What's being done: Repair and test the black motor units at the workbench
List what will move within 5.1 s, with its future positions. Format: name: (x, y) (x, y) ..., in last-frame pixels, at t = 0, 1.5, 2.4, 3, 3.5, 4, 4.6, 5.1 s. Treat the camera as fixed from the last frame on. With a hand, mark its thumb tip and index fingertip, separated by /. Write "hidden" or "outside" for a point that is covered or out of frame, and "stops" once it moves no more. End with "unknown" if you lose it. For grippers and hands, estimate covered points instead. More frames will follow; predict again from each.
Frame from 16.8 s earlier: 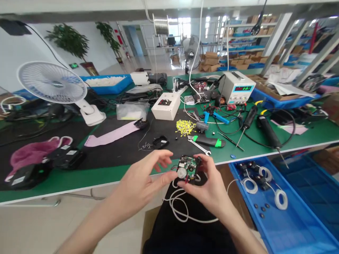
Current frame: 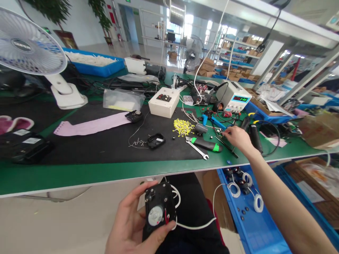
black motor unit with white cable: (160, 206) (169, 205) (137, 190) (140, 199) (146, 200) (156, 216) (156, 220) (157, 224)
silver open-end wrench: (197, 149) (197, 149) (198, 159) (208, 165) (195, 199) (188, 200) (187, 207) (199, 220)
left hand: (171, 214)/(147, 187) (173, 229)/(156, 185) (134, 199)/(133, 183) (146, 216)/(124, 186) (147, 218)/(133, 183) (156, 243)/(147, 187) (153, 248)/(150, 189) (158, 251)/(138, 194)
right hand: (223, 133)/(227, 133) (178, 228)/(181, 194) (203, 173)/(208, 165) (221, 167)/(221, 171) (211, 186)/(209, 184) (191, 171)/(193, 186) (189, 180)/(190, 197) (207, 191)/(204, 208)

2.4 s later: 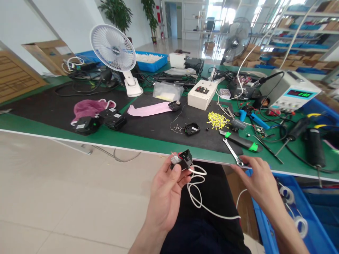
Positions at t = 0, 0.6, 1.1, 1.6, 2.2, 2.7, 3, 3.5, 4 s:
black motor unit with white cable: (182, 161) (186, 167) (190, 168) (199, 182) (199, 185) (200, 187) (204, 197) (197, 184) (189, 180)
silver open-end wrench: (233, 152) (245, 158) (232, 182) (227, 180) (226, 185) (238, 197) (240, 203) (219, 205) (203, 207)
left hand: (181, 166)/(178, 155) (190, 180)/(175, 154) (192, 181)/(180, 154) (200, 199)/(192, 160) (198, 201)/(193, 162) (201, 206)/(186, 162) (204, 216)/(190, 175) (203, 202)/(175, 173) (188, 194)/(173, 171)
right hand: (236, 166)/(241, 160) (260, 164)/(259, 169) (250, 177)/(244, 176) (231, 158)/(230, 172) (226, 165)/(226, 180) (246, 178)/(240, 193) (249, 182)/(244, 202) unknown

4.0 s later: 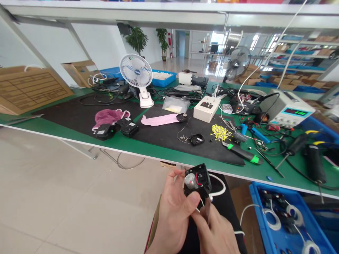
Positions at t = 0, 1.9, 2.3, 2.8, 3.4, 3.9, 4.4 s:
black motor unit with white cable: (197, 181) (185, 175) (194, 180) (195, 178) (203, 185) (202, 184) (189, 172)
silver open-end wrench: (208, 210) (243, 201) (228, 192) (230, 188) (223, 185) (225, 191) (223, 214)
left hand: (197, 192)/(184, 174) (182, 183)/(171, 160) (192, 188)/(185, 166) (194, 186)/(186, 167) (200, 195)/(192, 172) (197, 192)/(188, 173) (187, 178)/(181, 170)
right hand: (203, 218)/(190, 207) (253, 196)/(247, 206) (236, 180)/(232, 190) (237, 178)/(234, 189) (226, 172)/(225, 182) (230, 183)/(226, 195) (227, 213)/(221, 207)

